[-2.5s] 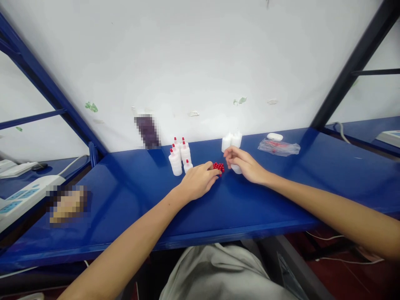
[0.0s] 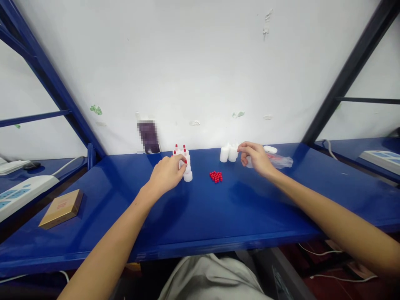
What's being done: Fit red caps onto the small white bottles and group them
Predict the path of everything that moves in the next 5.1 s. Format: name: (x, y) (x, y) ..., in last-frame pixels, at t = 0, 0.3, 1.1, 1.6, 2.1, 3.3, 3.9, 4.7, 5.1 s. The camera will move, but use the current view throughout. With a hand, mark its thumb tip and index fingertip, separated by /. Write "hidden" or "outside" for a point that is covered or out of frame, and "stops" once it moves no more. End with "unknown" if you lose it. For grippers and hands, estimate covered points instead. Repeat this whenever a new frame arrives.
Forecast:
small white nozzle bottle: (182, 165) (186, 167) (188, 172) (188, 172) (188, 172) (188, 172) (188, 172) (188, 172) hidden
small white nozzle bottle: hidden hidden (224, 153) (223, 153) (227, 159) (228, 186) (227, 187) (189, 167) (190, 169)
small red cap: hidden hidden hidden hidden hidden (220, 177) (218, 176) (188, 160) (187, 160)
left hand: (186, 165)/(186, 163) (188, 166)/(188, 162) (215, 186)/(213, 192) (210, 183)/(214, 181) (212, 184)/(218, 182) (221, 181)/(221, 178) (218, 178)/(220, 177) (187, 160)/(187, 156) (214, 185)/(218, 179)
right hand: (239, 149)/(240, 152) (234, 138)/(232, 136) (223, 142)/(219, 137) (222, 144)/(217, 141) (226, 151)/(223, 147) (219, 181)/(220, 190) (217, 177)/(222, 192) (228, 170)/(226, 185) (228, 169)/(227, 182)

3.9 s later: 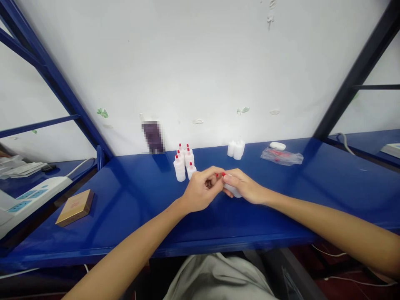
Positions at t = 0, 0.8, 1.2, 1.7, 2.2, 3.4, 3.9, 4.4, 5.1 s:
small white nozzle bottle: (231, 187) (192, 167) (193, 168) (193, 168) (193, 168) (193, 168) hidden hidden hidden
small white nozzle bottle: hidden (238, 182) (240, 179) (237, 177) hidden (190, 162) stops
small red cap: (223, 175) (191, 159) (191, 159) (191, 159) (191, 159) hidden hidden hidden hidden
left hand: (222, 177)/(224, 176) (191, 159)/(190, 155) (218, 184)/(223, 178) (221, 185)/(222, 184) (225, 185)/(230, 181) (190, 155)/(189, 151) (220, 185)/(223, 183) (221, 181)/(225, 175) (225, 190)/(225, 192)
right hand: (221, 176)/(226, 192) (233, 168)/(231, 184) (232, 167)/(232, 180) (229, 164)/(230, 176) (223, 179)/(222, 189) (228, 176)/(227, 172) (228, 180)/(226, 179) (221, 178)/(227, 186) (219, 187)/(231, 197)

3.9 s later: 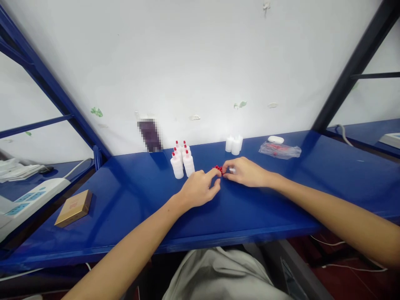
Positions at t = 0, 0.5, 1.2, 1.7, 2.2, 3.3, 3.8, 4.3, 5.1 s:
small white nozzle bottle: (232, 170) hidden hidden (227, 183) (179, 182) stops
small white nozzle bottle: hidden hidden hidden hidden (227, 186) (231, 167) (233, 180) (232, 181) (178, 177)
small red cap: hidden hidden hidden (218, 175) (177, 177) (177, 176) (177, 176) (177, 176) hidden
small red cap: hidden hidden hidden hidden hidden hidden (221, 171) (222, 174) (175, 172)
left hand: (218, 181)/(221, 179) (218, 176)/(223, 170) (223, 186)/(223, 187) (222, 179)/(219, 178) (180, 181)/(179, 177) (219, 176)/(219, 176) (225, 178)/(226, 175) (225, 178)/(226, 177) (177, 175)/(175, 173)
right hand: (225, 175)/(224, 175) (218, 174)/(224, 181) (217, 183)/(229, 192) (218, 173)/(221, 186) (217, 189)/(227, 194) (224, 166)/(227, 173) (222, 172)/(229, 185) (222, 171)/(229, 187) (230, 163)/(225, 166)

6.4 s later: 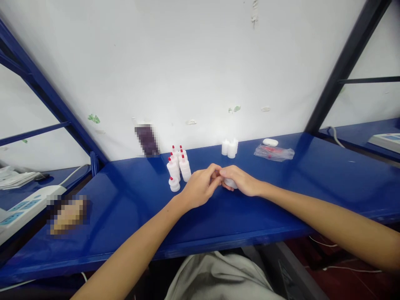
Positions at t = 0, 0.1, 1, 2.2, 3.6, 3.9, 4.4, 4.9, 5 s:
small white nozzle bottle: (229, 182) (230, 185) (170, 174) (171, 182) stops
small white nozzle bottle: hidden hidden hidden (232, 156) (227, 163) (226, 163) (225, 170) (229, 175) (230, 175)
small red cap: hidden hidden (163, 170) hidden (170, 175) stops
left hand: (222, 176)/(224, 175) (224, 181)/(227, 180) (166, 171)/(164, 173) (175, 182)/(175, 180) (216, 177)/(218, 178) (215, 167)/(216, 166) (218, 171)/(218, 169) (224, 183)/(230, 179) (225, 183)/(231, 180)
right hand: (219, 170)/(223, 186) (218, 175)/(225, 188) (239, 144)/(236, 137) (232, 148)/(230, 143) (223, 165)/(219, 164) (221, 165)/(218, 166) (220, 173)/(224, 177) (217, 179)/(230, 188) (218, 178)/(229, 188)

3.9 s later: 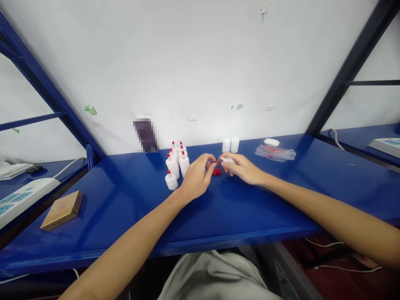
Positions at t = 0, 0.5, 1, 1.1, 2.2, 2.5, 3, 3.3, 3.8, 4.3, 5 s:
small white nozzle bottle: (227, 161) (227, 168) (231, 173) (232, 173) (174, 173) stops
small white nozzle bottle: hidden hidden hidden hidden (232, 169) (232, 168) (231, 170) (230, 170) (231, 178) (221, 171) (172, 168)
small white nozzle bottle: hidden hidden hidden hidden hidden hidden hidden hidden hidden (232, 180) (232, 170)
small red cap: (216, 162) (219, 169) hidden hidden (170, 166) (171, 166) (171, 166) (171, 166) (171, 166) (171, 166) hidden
small red cap: hidden hidden hidden hidden hidden hidden hidden hidden hidden (215, 165) (169, 162)
left hand: (215, 165)/(216, 164) (219, 169)/(219, 166) (224, 181)/(230, 177) (225, 181)/(231, 178) (174, 170)/(168, 167) (197, 181)/(196, 178) (210, 174)/(209, 173) (214, 171)/(214, 170) (225, 174)/(227, 172) (215, 170)/(216, 168) (172, 165)/(169, 163)
right hand: (222, 163)/(219, 164) (220, 171)/(224, 175) (218, 177)/(230, 186) (219, 176)/(229, 187) (227, 157)/(225, 171) (226, 156)/(224, 168) (224, 159)/(219, 168) (223, 161)/(219, 169) (221, 170)/(227, 184) (221, 170)/(221, 182) (225, 160)/(222, 168)

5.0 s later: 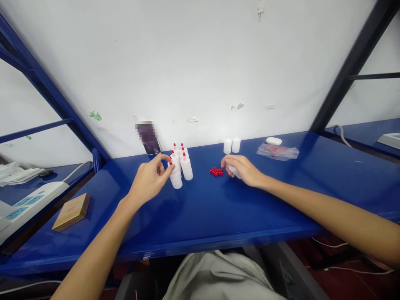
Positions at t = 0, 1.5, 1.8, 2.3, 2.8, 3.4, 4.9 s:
small white nozzle bottle: (234, 170) (232, 172) (231, 179) (230, 179) (229, 180) (187, 181) (186, 182)
small red cap: hidden hidden hidden hidden (222, 174) (186, 177) (186, 177)
left hand: (174, 166)/(171, 165) (213, 172)/(212, 171) (224, 176)/(228, 175) (227, 182)/(231, 181) (222, 180)/(223, 178) (206, 186)/(207, 179) (206, 180)/(207, 170)
right hand: (226, 160)/(224, 169) (224, 162)/(223, 172) (222, 170)/(227, 184) (222, 175)/(232, 188) (222, 173)/(224, 184) (231, 159)/(226, 167) (222, 164)/(229, 180)

